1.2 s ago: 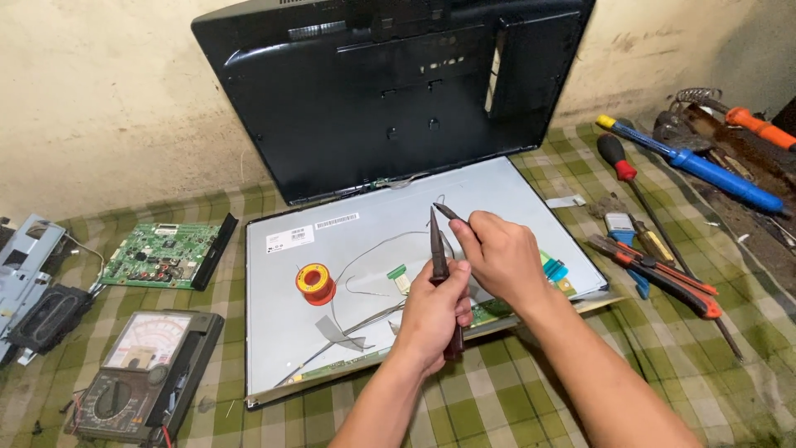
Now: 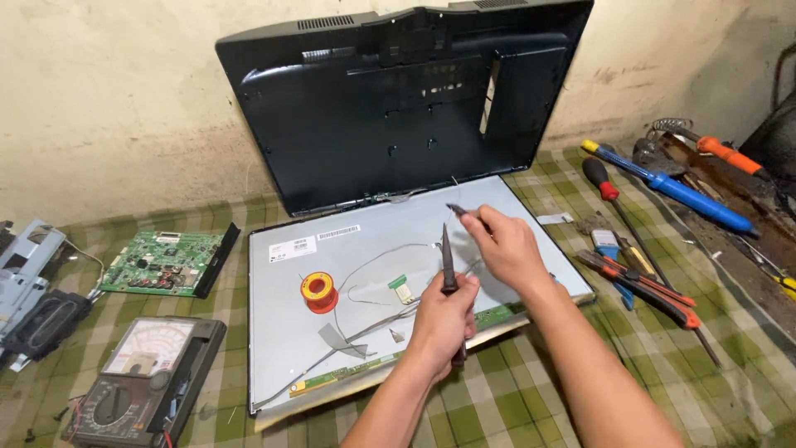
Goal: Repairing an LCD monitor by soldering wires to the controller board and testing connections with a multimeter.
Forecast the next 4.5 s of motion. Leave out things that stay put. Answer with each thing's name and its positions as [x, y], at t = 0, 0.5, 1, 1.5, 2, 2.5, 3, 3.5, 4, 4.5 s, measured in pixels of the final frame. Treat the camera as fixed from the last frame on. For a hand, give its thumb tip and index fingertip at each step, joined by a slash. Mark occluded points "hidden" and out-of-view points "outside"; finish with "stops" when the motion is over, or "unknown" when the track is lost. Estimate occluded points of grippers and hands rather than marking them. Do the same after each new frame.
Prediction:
long-nose pliers with dark red handles: [450, 286] [447, 281] [446, 283] [459, 291] [503, 320] [449, 286] [449, 286] [457, 285] [462, 301] [449, 292]
small wire cutters with brownish handles: [473, 221] [469, 226] [471, 228] [483, 222] [578, 180] [484, 218] [479, 221] [484, 214] [536, 196] [479, 220]
left hand: [475, 277]/[466, 289] [473, 277]/[464, 287] [473, 279]/[463, 286] [489, 287]/[479, 296] [534, 325]/[520, 331] [475, 285]/[466, 293] [477, 284]/[464, 292] [482, 272]/[480, 286] [491, 293]/[483, 306] [475, 282]/[469, 296]
right hand: [467, 218]/[490, 238] [473, 223]/[472, 243] [474, 224]/[470, 243] [482, 216]/[487, 247] [577, 171]/[567, 201] [483, 220]/[478, 234] [474, 224]/[483, 239] [477, 212]/[505, 232] [526, 193]/[533, 223] [474, 225]/[483, 236]

